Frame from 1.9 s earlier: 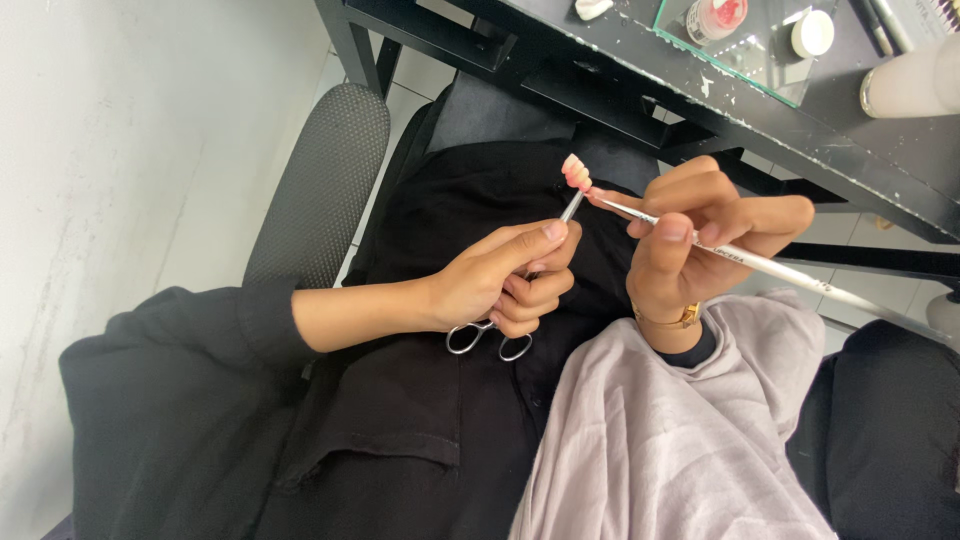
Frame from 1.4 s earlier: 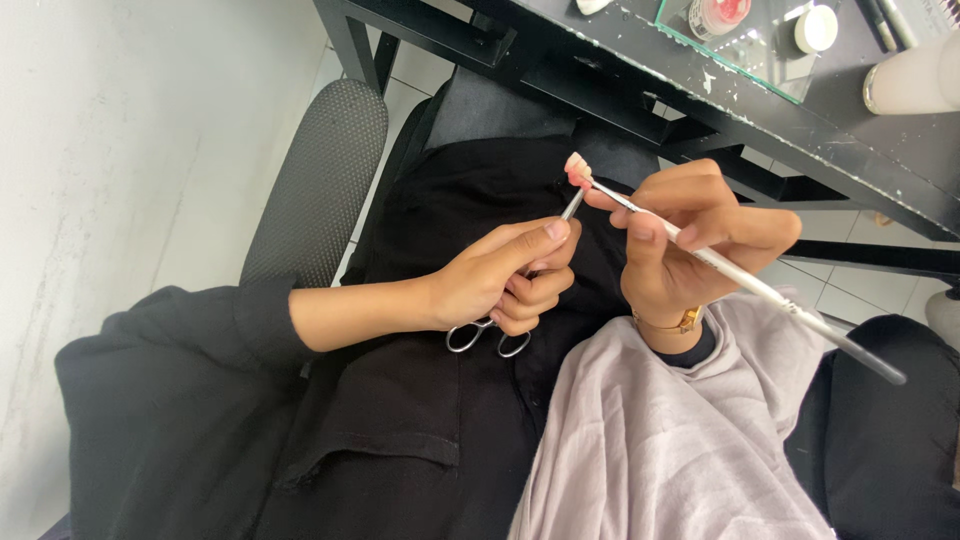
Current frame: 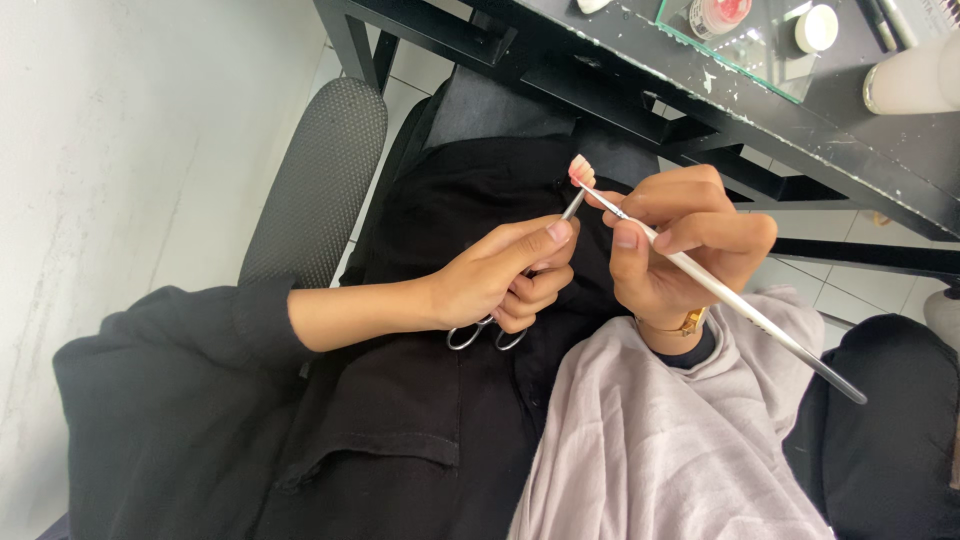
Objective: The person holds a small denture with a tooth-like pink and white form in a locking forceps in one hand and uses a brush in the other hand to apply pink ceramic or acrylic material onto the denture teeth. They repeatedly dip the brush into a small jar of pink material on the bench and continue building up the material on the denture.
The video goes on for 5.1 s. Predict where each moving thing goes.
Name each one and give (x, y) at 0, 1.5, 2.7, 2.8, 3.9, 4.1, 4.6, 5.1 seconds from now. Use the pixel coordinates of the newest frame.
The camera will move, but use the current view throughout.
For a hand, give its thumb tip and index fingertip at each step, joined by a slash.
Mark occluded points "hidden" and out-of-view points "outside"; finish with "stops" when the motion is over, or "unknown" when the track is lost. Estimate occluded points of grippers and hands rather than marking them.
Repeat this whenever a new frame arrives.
steel locking forceps: (535, 262) (535, 266) (502, 198) (494, 194) (541, 200) (545, 212) (558, 239) (556, 255)
small pink and white denture: (581, 172) (585, 182) (464, 88) (447, 86) (532, 93) (541, 117) (568, 154) (571, 181)
thin white-handled brush: (718, 289) (721, 301) (646, 237) (632, 248) (683, 260) (687, 266) (698, 265) (671, 274)
left hand: (558, 223)/(535, 267) (559, 229)/(536, 273) (488, 148)/(527, 177) (474, 146)/(524, 158) (547, 212)/(552, 235) (547, 224)/(550, 251) (562, 251)/(566, 272) (558, 253)/(535, 288)
right hand: (622, 211)/(677, 221) (628, 219)/(687, 229) (563, 240)/(627, 210) (537, 250)/(606, 225) (643, 231)/(670, 233) (684, 231)/(694, 202) (708, 273)/(740, 255) (735, 273)/(702, 265)

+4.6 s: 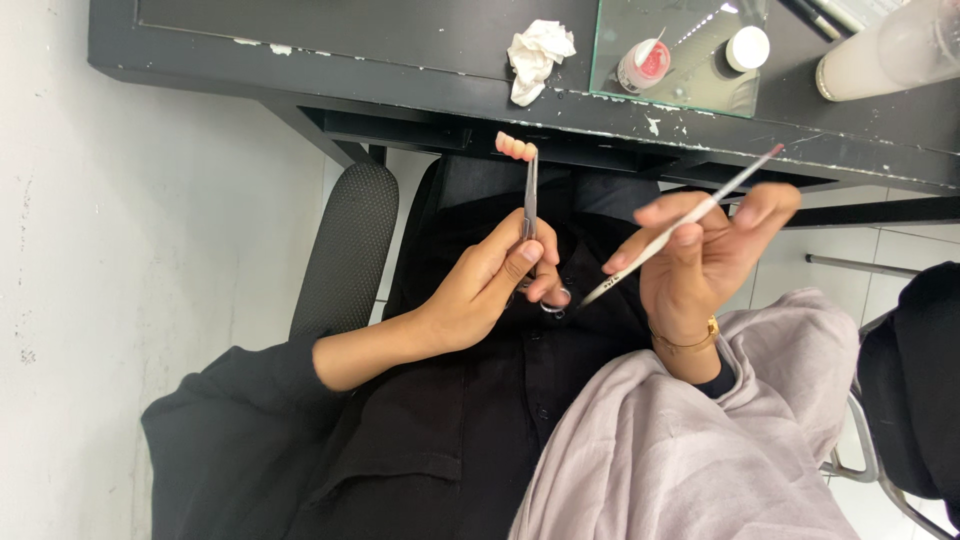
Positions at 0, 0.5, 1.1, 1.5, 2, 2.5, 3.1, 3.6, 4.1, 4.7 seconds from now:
steel locking forceps: (530, 233) (533, 249) (535, 265) (540, 272) (541, 278) (541, 279) (549, 284) (546, 285) (576, 232) (644, 150)
small pink and white denture: (516, 147) (529, 173) (534, 188) (544, 189) (547, 198) (550, 201) (567, 211) (559, 208) (596, 146) (684, 53)
thin white-handled brush: (682, 225) (658, 241) (614, 258) (623, 259) (636, 283) (630, 257) (579, 207) (721, 186) (761, 130) (848, 154)
left hand: (534, 243)/(547, 263) (531, 247)/(522, 286) (538, 263)/(529, 301) (547, 267)/(542, 304) (545, 278)/(556, 306) (546, 277)/(549, 309) (556, 286)/(551, 322) (552, 286)/(558, 317) (584, 226)/(565, 263) (659, 139)/(633, 179)
right hand: (693, 230)/(726, 203) (722, 223)/(690, 224) (629, 255)/(657, 250) (631, 249)/(659, 255) (626, 269)/(656, 272) (669, 230)/(663, 242) (618, 169)/(586, 214) (672, 197)/(642, 214) (754, 167)/(746, 152) (787, 233)/(858, 131)

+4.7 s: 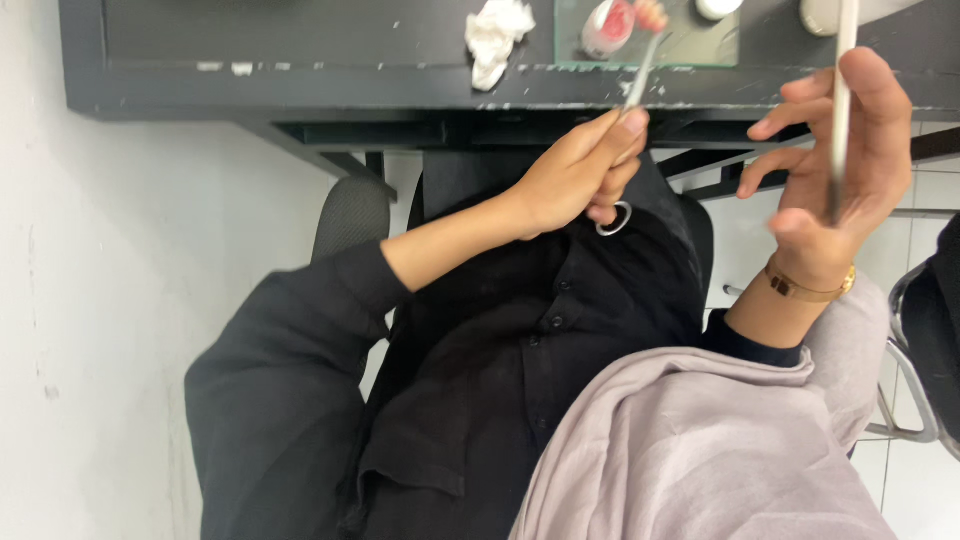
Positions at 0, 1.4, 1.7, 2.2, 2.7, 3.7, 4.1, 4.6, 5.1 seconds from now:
small pink and white denture: (650, 15) (625, 40) (626, 41) (627, 37) stops
thin white-handled brush: (842, 98) (710, 150) (712, 150) (702, 146) (705, 149) (713, 160) (719, 158) (718, 157) (710, 154)
left hand: (636, 111)/(616, 157) (622, 121)/(611, 168) stops
right hand: (783, 194)/(851, 70) (681, 185)/(681, 144) (686, 185)/(681, 143) (677, 177)/(672, 140) (683, 163)/(679, 132) (693, 179)/(684, 142) (696, 171)/(691, 134) (695, 177)/(690, 135) (681, 170)/(683, 133)

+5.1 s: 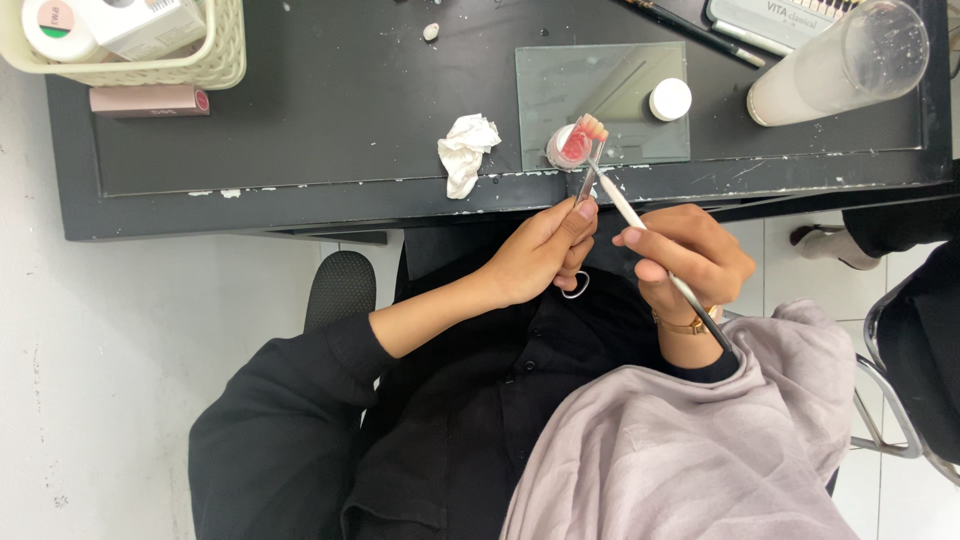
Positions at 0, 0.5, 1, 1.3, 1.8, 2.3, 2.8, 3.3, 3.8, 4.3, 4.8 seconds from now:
steel locking forceps: (574, 213) (574, 213) (576, 214) (576, 215) (564, 218) (540, 227) (541, 222) (544, 221) (545, 277) (536, 300) (556, 320)
small pink and white denture: (593, 129) (594, 132) (605, 140) (604, 143) (586, 143) (540, 152) (547, 144) (551, 145) (546, 192) (539, 222) (570, 226)
thin white-handled brush: (658, 253) (655, 253) (669, 253) (673, 254) (741, 269) (739, 137) (719, 146) (721, 143) (752, 215) (626, 363) (685, 321)
left hand: (588, 201)/(576, 239) (587, 204)/(590, 238) (590, 209)/(589, 239) (588, 211)/(583, 243) (574, 215)/(579, 241) (549, 219)/(575, 197) (554, 218)/(573, 161) (555, 219)/(573, 162) (550, 266)/(567, 298) (535, 288)/(534, 323) (557, 315)/(564, 337)
right hand: (633, 269)/(635, 230) (626, 260)/(637, 223) (636, 267)/(654, 219) (639, 269)/(660, 222) (768, 315)/(760, 250) (753, 130)/(738, 127) (728, 132)/(714, 134) (739, 132)/(721, 139) (771, 197)/(778, 200) (584, 316)/(614, 321) (612, 303)/(629, 288)

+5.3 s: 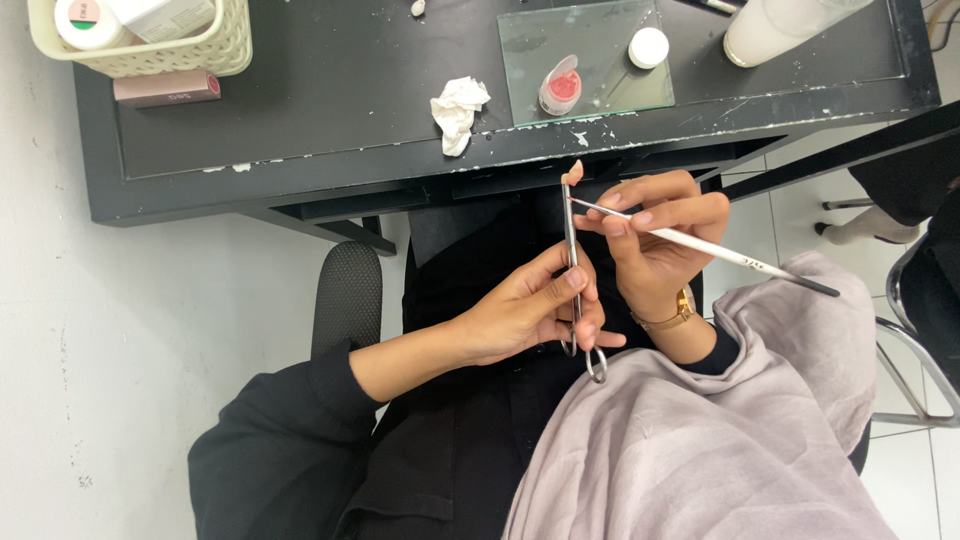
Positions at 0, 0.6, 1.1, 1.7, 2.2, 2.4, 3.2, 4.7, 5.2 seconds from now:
steel locking forceps: (574, 270) (575, 268) (575, 269) (574, 268) (567, 255) (542, 237) (546, 230) stops
small pink and white denture: (573, 174) (573, 174) (573, 175) (573, 174) (558, 161) (535, 148) stops
thin white-handled brush: (702, 246) (697, 245) (696, 246) (691, 249) (712, 222) (708, 137) (712, 72) stops
left hand: (577, 268)/(584, 289) (577, 269)/(587, 288) (580, 270)/(588, 288) (578, 269)/(586, 286) (567, 251)/(573, 273) (549, 223)/(546, 255) stops
right hand: (609, 212)/(650, 206) (605, 202)/(644, 204) (605, 203)/(642, 203) (606, 205)/(639, 207) (632, 182)/(670, 178) (628, 103)/(667, 103) (609, 75)/(644, 67) (610, 71)/(650, 65) (617, 67)/(656, 63)

